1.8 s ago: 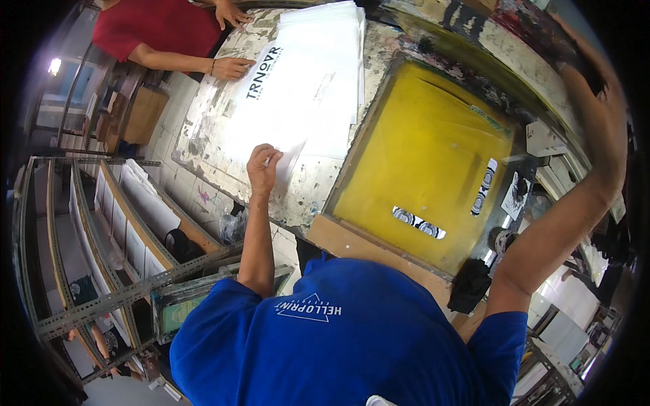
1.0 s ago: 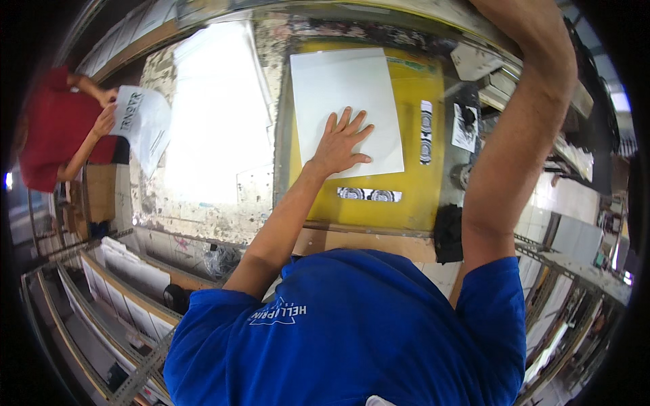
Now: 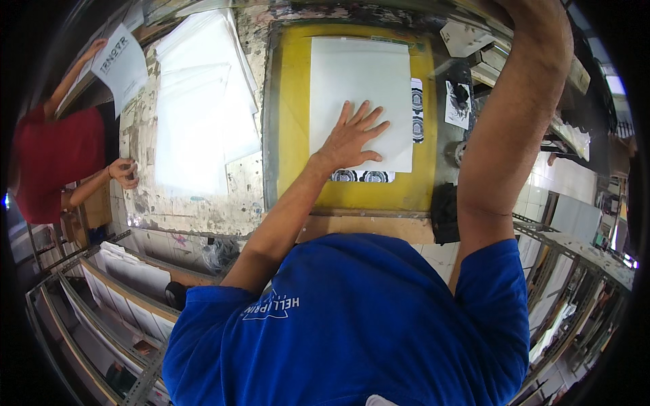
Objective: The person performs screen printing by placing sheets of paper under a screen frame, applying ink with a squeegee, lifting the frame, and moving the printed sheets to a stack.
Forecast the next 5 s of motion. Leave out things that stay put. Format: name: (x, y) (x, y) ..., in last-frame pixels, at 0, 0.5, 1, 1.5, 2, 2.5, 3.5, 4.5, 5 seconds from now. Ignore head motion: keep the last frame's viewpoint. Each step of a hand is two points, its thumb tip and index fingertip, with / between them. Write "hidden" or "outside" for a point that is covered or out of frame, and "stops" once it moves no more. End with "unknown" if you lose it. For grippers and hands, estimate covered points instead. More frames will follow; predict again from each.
red screen printing frame: (427, 6) (350, 93) (351, 92) (350, 98) (350, 95) (355, 89) outside outside outside
ink-stained red squeegee: hidden (353, 120) (365, 149) (363, 45) (360, 9) (368, 113) hidden hidden hidden
white sheet: (361, 104) hidden hidden hidden hidden hidden (361, 100) (185, 108) (138, 139)
left hand: (378, 159)/(387, 121) (287, 170)/(236, 133) (302, 193)/(277, 166) (303, 197)/(277, 172) (304, 199)/(276, 172) (291, 188)/(255, 164) (311, 49)/(306, 47) (158, 153)/(154, 156) (224, 168)/(218, 165)
right hand: outside (383, 129)/(360, 85) (360, 160)/(343, 128) (357, 52)/(343, 25) (353, 14)/outside (376, 120)/(358, 78) unknown

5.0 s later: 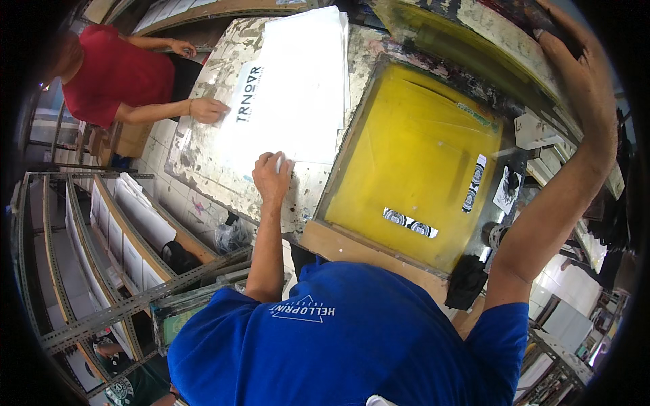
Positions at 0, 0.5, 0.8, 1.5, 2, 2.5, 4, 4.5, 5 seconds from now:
red screen printing frame: (477, 46) (482, 49) (502, 63) (520, 94) (525, 109) (436, 153) (429, 149) (444, 150) (490, 81)
ink-stained red squeegee: (543, 20) (549, 23) hidden hidden hidden (434, 195) (458, 103) (443, 211) (532, 68)
white sheet: hidden (303, 120) (373, 138) (433, 159) (439, 161) hidden hidden hidden (479, 161)
left hand: (287, 162)/(282, 157) (324, 167)/(323, 158) (378, 183)/(383, 161) (423, 211)/(439, 195) (430, 197)/(445, 171) (353, 212)/(333, 167) (351, 220)/(335, 188) (351, 201)/(329, 169) (396, 83)/(385, 66)
right hand: (541, 39)/(526, 2) (543, 39)/(525, 1) (537, 34)/(539, 4) (549, 38)/(528, 16) (542, 47)/(528, 17) (427, 201)/(429, 171) (449, 101)/(440, 81) (439, 218)/(431, 185) (533, 93)/(538, 43)

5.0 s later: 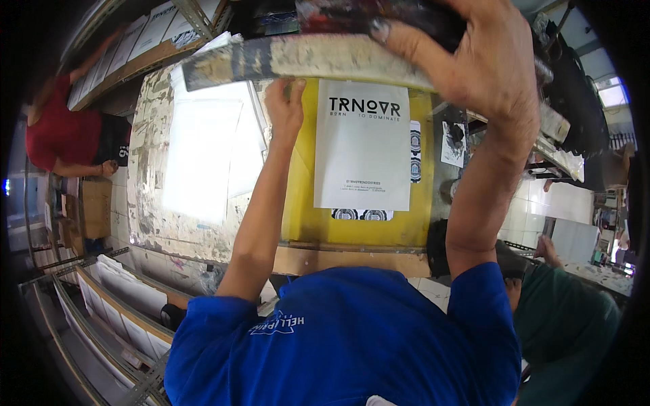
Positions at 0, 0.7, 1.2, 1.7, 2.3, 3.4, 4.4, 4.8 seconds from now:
red screen printing frame: (345, 56) (321, 26) (329, 32) (336, 31) (328, 27) (379, 48) (362, 132) (359, 140)
ink-stained red squeegee: (391, 15) outside outside outside outside hidden (371, 154) (368, 201)
white sheet: (364, 145) (341, 136) (210, 133) (153, 169) (153, 169) (153, 169) hidden hidden
white sheet: hidden hidden hidden hidden (275, 130) (363, 145) (350, 207) hidden
left hand: (302, 86)/(288, 73) (296, 89)/(294, 89) (160, 161)/(160, 163) (229, 139)/(217, 135) (317, 164)/(312, 154) (382, 194)/(391, 175) (296, 193)/(235, 149) (308, 227)/(282, 198)
right hand: (398, 43)/outside outside (407, 6)/outside (417, 2)/outside (409, 6)/outside (369, 13)/outside (378, 165)/(372, 129) (359, 203)/(344, 174)

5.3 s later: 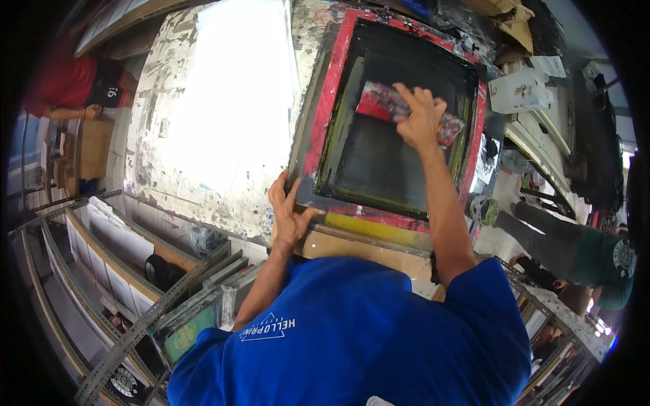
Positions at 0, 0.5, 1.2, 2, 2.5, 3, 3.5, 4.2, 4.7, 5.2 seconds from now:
red screen printing frame: (396, 122) (397, 124) (412, 131) (507, 96) (518, 55) (437, 2) (454, 13) (462, 7) (473, 22) (494, 29)
ink-stained red squeegee: (409, 114) (423, 40) (418, 202) (542, 63) (534, 16) (526, 2) outside outside hidden hidden
white sheet: hidden hidden hidden (411, 147) (410, 126) (231, 85) (52, 156) stops
white sheet: hidden hidden hidden hidden hidden hidden hidden (242, 75) (318, 120) (269, 107)
left hand: (322, 211)/(301, 179) (323, 215)/(299, 180) (322, 201)/(293, 168) (370, 57)/(356, 41) (306, 51)/(303, 50) (168, 102)/(167, 104) (283, 141)/(278, 138) (274, 105)/(274, 107) (353, 163)/(342, 138) (290, 140)/(276, 112)
right hand: (401, 117)/(397, 86) (415, 45)/(408, 20) (405, 203)/(396, 174) (536, 80)/(540, 36) (529, 24)/outside (534, 21)/outside unknown

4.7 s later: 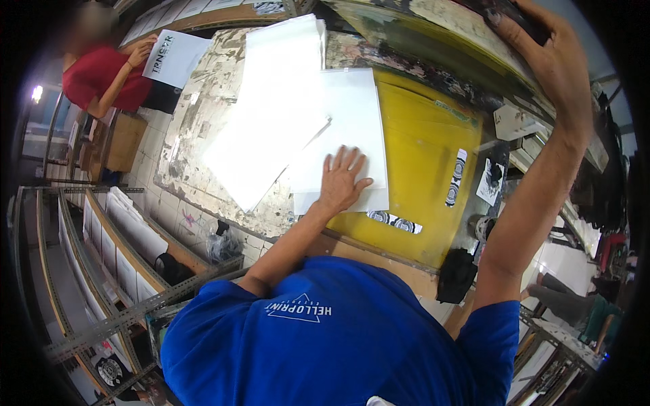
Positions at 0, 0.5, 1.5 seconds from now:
ink-stained red squeegee: (508, 12) (521, 24) (508, 16)
white sheet: (343, 140) (302, 124) (304, 103)
left hand: (370, 180)/(363, 158) (317, 155)/(307, 130) (322, 121)/(317, 118)

